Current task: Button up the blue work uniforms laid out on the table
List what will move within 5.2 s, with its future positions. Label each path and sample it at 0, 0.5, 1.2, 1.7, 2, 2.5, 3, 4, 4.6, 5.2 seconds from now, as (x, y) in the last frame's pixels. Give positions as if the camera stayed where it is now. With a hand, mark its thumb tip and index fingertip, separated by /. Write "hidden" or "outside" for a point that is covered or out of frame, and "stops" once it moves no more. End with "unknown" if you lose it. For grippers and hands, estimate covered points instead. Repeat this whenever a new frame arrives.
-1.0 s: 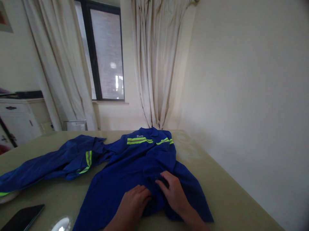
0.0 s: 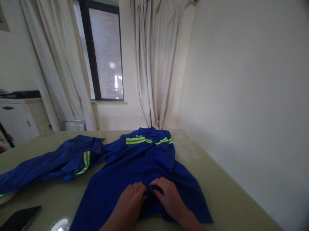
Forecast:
left hand: (142, 195)/(147, 196) (144, 192)/(148, 195) (144, 190)/(148, 189) (142, 189)/(148, 188) (142, 191)/(148, 189) (145, 190)/(148, 191) (145, 188)/(148, 189) (145, 195)/(150, 191) (143, 195)/(147, 191) (146, 195)/(148, 197)
right hand: (155, 189)/(148, 186) (152, 189)/(145, 187) (151, 190)/(144, 186) (153, 190)/(146, 187) (155, 192)/(145, 188) (154, 191)/(147, 189) (147, 192)/(146, 190) (150, 189)/(146, 191) stops

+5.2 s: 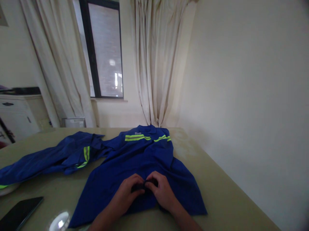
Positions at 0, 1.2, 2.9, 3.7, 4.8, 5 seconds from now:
left hand: (143, 188)/(145, 190) (140, 199)/(141, 187) outside (148, 181)/(152, 177) (158, 184)/(159, 180) (158, 184)/(156, 182)
right hand: (146, 184)/(146, 184) (151, 184)/(148, 187) (147, 192)/(152, 190) (159, 174)/(160, 170) (156, 177)/(159, 173) (158, 175)/(161, 172)

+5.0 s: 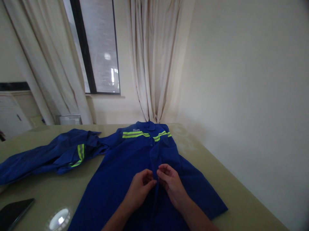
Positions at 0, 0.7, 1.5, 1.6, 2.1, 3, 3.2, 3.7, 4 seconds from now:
left hand: (157, 181)/(156, 179) (155, 178)/(155, 177) (153, 176)/(156, 175) (154, 176)/(156, 175) (155, 176)/(151, 183) (153, 176)/(153, 179) (155, 179)/(153, 180) (154, 176)/(154, 176) (151, 178)/(155, 175)
right hand: (157, 171)/(160, 168) (158, 173)/(163, 172) (163, 173)/(158, 175) (164, 174)/(159, 177) (165, 176)/(157, 175) (162, 175)/(154, 173) (161, 175)/(153, 174) (159, 177)/(152, 177) (155, 177)/(151, 180)

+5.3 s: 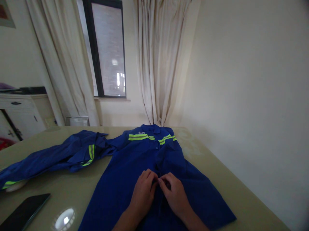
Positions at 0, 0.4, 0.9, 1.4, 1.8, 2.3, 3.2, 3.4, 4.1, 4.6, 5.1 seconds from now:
left hand: (154, 181)/(158, 183) (153, 182)/(158, 184) (153, 181)/(157, 184) (154, 182)/(158, 183) (157, 179)/(157, 183) (155, 182)/(159, 177) (154, 186)/(155, 186) (152, 179)/(151, 184) (162, 163)/(164, 156) (162, 165)/(164, 158) (167, 165)/(168, 159)
right hand: (160, 178)/(159, 183) (162, 181)/(160, 185) (159, 182)/(157, 184) (160, 183)/(159, 183) (159, 184)/(158, 183) (159, 178)/(159, 181) (162, 184)/(160, 169) (163, 169)/(163, 157) (168, 160)/(171, 155) (169, 163)/(163, 155) (165, 147)/(163, 144)

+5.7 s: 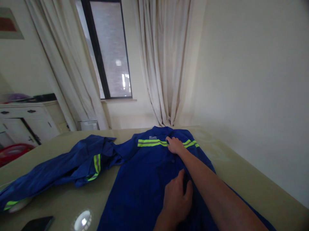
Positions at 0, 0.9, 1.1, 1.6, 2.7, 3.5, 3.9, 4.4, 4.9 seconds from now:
blue work shirt with reflective stripes: (169, 171) (169, 172) (168, 173) (177, 182) stops
left hand: (190, 182)/(187, 170) (182, 175)/(180, 166) (178, 172)/(176, 163) (176, 173)/(175, 163) (174, 176)/(172, 169) (176, 177)/(172, 171) (169, 171)/(171, 168) (173, 182)/(175, 183) (173, 179)/(176, 182)
right hand: (168, 145)/(167, 142) (162, 131)/(163, 123) (167, 137)/(167, 134) (181, 188)/(178, 169) (184, 177)/(184, 179) (187, 179)/(180, 178) (184, 180)/(182, 180) (181, 182)/(180, 183) (180, 177)/(177, 180)

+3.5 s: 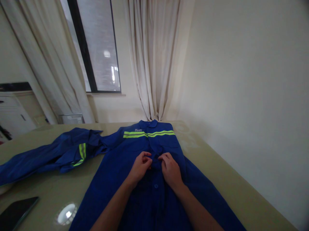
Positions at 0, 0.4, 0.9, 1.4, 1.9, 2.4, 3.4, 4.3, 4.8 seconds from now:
blue work shirt with reflective stripes: (154, 163) (155, 163) (154, 163) (154, 163) (154, 163) (154, 163) (153, 163) (153, 163) (151, 171)
left hand: (153, 160)/(151, 155) (149, 156)/(151, 153) (151, 164)/(153, 165) (152, 161)/(154, 163) (151, 163)/(154, 164) (150, 161)/(154, 163) (152, 164)/(152, 162) (147, 161)/(150, 162) (138, 180)/(143, 177)
right hand: (163, 160)/(157, 160) (161, 162)/(159, 162) (158, 163)/(157, 164) (157, 159)/(155, 162) (157, 161)/(155, 162) (157, 163)/(154, 162) (157, 162)/(155, 163) (160, 164)/(155, 159) (156, 163)/(152, 157)

